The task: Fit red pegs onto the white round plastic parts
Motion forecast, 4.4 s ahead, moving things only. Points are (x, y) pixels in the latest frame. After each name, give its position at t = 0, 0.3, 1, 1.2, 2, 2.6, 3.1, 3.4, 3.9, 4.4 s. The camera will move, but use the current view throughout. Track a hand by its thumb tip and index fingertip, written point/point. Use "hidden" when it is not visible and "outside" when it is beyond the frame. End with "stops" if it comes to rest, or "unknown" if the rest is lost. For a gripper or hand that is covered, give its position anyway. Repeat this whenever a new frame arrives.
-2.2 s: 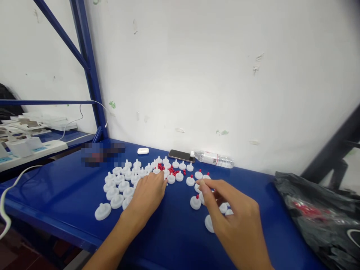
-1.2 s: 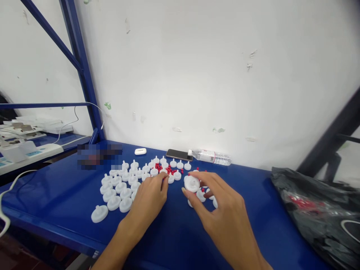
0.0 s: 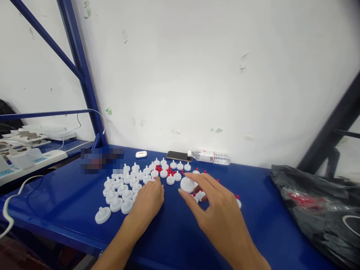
white round plastic part: (187, 184) (188, 185) (188, 187) (188, 187) (187, 188) (186, 194) (172, 194) (169, 193) (167, 187) (154, 183)
red peg: hidden hidden hidden hidden hidden hidden (165, 196) (163, 192) (159, 185) (158, 186)
left hand: (160, 186)/(159, 184) (158, 185)/(156, 175) (156, 184)/(154, 181) (156, 184)/(155, 181) (155, 185)/(156, 183) (175, 189)/(171, 188) (169, 200)/(173, 199) (167, 197)/(172, 198) (164, 190)/(169, 188) (159, 186)/(160, 197)
right hand: (186, 190)/(184, 177) (185, 190)/(183, 177) (184, 192)/(183, 179) (184, 192)/(183, 179) (183, 194)/(182, 180) (186, 200)/(182, 188) (179, 202)/(171, 187) (176, 198)/(172, 185) (169, 200)/(169, 181) (163, 198)/(165, 179)

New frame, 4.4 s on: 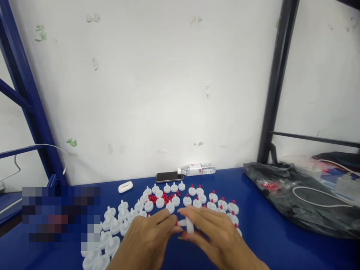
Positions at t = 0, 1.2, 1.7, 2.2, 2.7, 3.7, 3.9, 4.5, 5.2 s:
white round plastic part: (188, 224) (244, 213) hidden hidden hidden (241, 215) stops
red peg: (177, 224) (245, 205) (245, 207) stops
white round plastic part: hidden outside outside (178, 257) (175, 221) (160, 205) (160, 205) (164, 205) (169, 206)
red peg: hidden hidden hidden hidden hidden (171, 198) (170, 199) (172, 202) (179, 200)
left hand: (171, 222)/(174, 235) outside (138, 260)/(153, 267) outside/(175, 242) (166, 227)/(175, 220) (153, 209)/(157, 202) (155, 210)/(159, 200) (161, 209)/(163, 196) (172, 213)/(172, 198)
right hand: (187, 236)/(180, 212) (242, 211)/(244, 213) (215, 190)/(213, 193) (178, 192)/(179, 187) (181, 193)/(182, 188) (172, 198)/(175, 207) (172, 203)/(176, 213) (174, 200)/(177, 208) (178, 195)/(160, 207)

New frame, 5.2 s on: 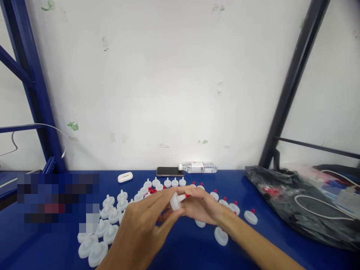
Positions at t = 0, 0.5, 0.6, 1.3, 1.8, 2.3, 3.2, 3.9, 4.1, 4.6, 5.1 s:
white round plastic part: (177, 201) (175, 201) (175, 201) (175, 201) (176, 195) (210, 180) hidden hidden (210, 187) stops
red peg: (187, 196) (186, 197) (186, 197) (186, 199) (177, 192) (210, 174) hidden hidden hidden hidden hidden
white round plastic part: (182, 182) (182, 182) (182, 182) (182, 182) (182, 182) (182, 182) (182, 182) (181, 182) (178, 178) (151, 179) (156, 182)
left hand: (178, 208)/(180, 192) (176, 209)/(181, 189) (176, 209)/(182, 189) (176, 207)/(181, 191) (172, 199)/(169, 185) (152, 197)/(161, 196) (119, 216)/(142, 206) (133, 201)/(150, 202) (147, 191)/(154, 181) (154, 187)/(150, 171) (158, 190)/(154, 172)
right hand: (186, 190)/(165, 201) (186, 191)/(162, 198) (187, 191)/(163, 198) (183, 195)/(163, 202) (176, 184)/(177, 194) (208, 173)/(212, 173) (212, 181)/(200, 179) (179, 177)/(180, 174) (174, 175)/(177, 174) (167, 168)/(168, 173) (174, 187)/(175, 184)

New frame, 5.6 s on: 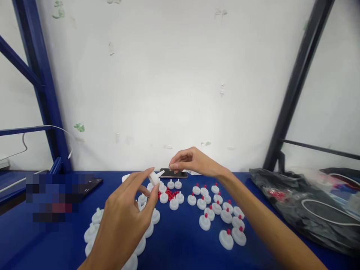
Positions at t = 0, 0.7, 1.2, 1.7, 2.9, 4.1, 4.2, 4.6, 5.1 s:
white round plastic part: (155, 178) (155, 177) (154, 182) (157, 178) (196, 182) stops
red peg: (170, 169) (164, 171) hidden hidden hidden hidden hidden hidden (198, 176)
white round plastic part: (178, 184) (178, 184) (178, 184) (178, 184) (161, 178) (154, 181) (154, 181) (155, 184) (155, 184)
left hand: (159, 185)/(154, 168) (157, 185)/(153, 164) (158, 189)/(157, 173) (159, 185)/(153, 171) (162, 187)/(153, 170) (161, 185)/(153, 172) (163, 186)/(153, 174) (163, 188)/(155, 177) (162, 187)/(154, 177)
right hand: (171, 167)/(170, 169) (164, 172)/(164, 181) (161, 170)/(176, 183) (164, 167)/(181, 175) (167, 173)/(166, 173) (177, 189)/(179, 186) (177, 191)/(179, 188) (175, 189)/(178, 187) (172, 168)/(170, 168)

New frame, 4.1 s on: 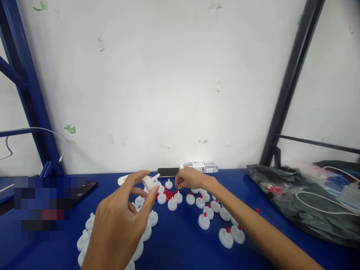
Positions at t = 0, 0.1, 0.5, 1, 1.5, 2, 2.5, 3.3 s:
red peg: hidden hidden hidden (168, 170) (160, 177) hidden hidden hidden
left hand: (158, 187)/(149, 173) (160, 187)/(149, 175) (160, 189)/(151, 178) (159, 189)/(151, 178) (157, 186)/(151, 178) (157, 188)/(151, 173) (160, 191)/(154, 175) (152, 186)/(153, 180)
right hand: (175, 189)/(177, 186) (176, 191)/(177, 187) (174, 189)/(176, 187) (169, 168)/(167, 168) (162, 177)/(159, 176) (160, 179)/(165, 186) (160, 180)/(167, 190) (175, 186)/(182, 184)

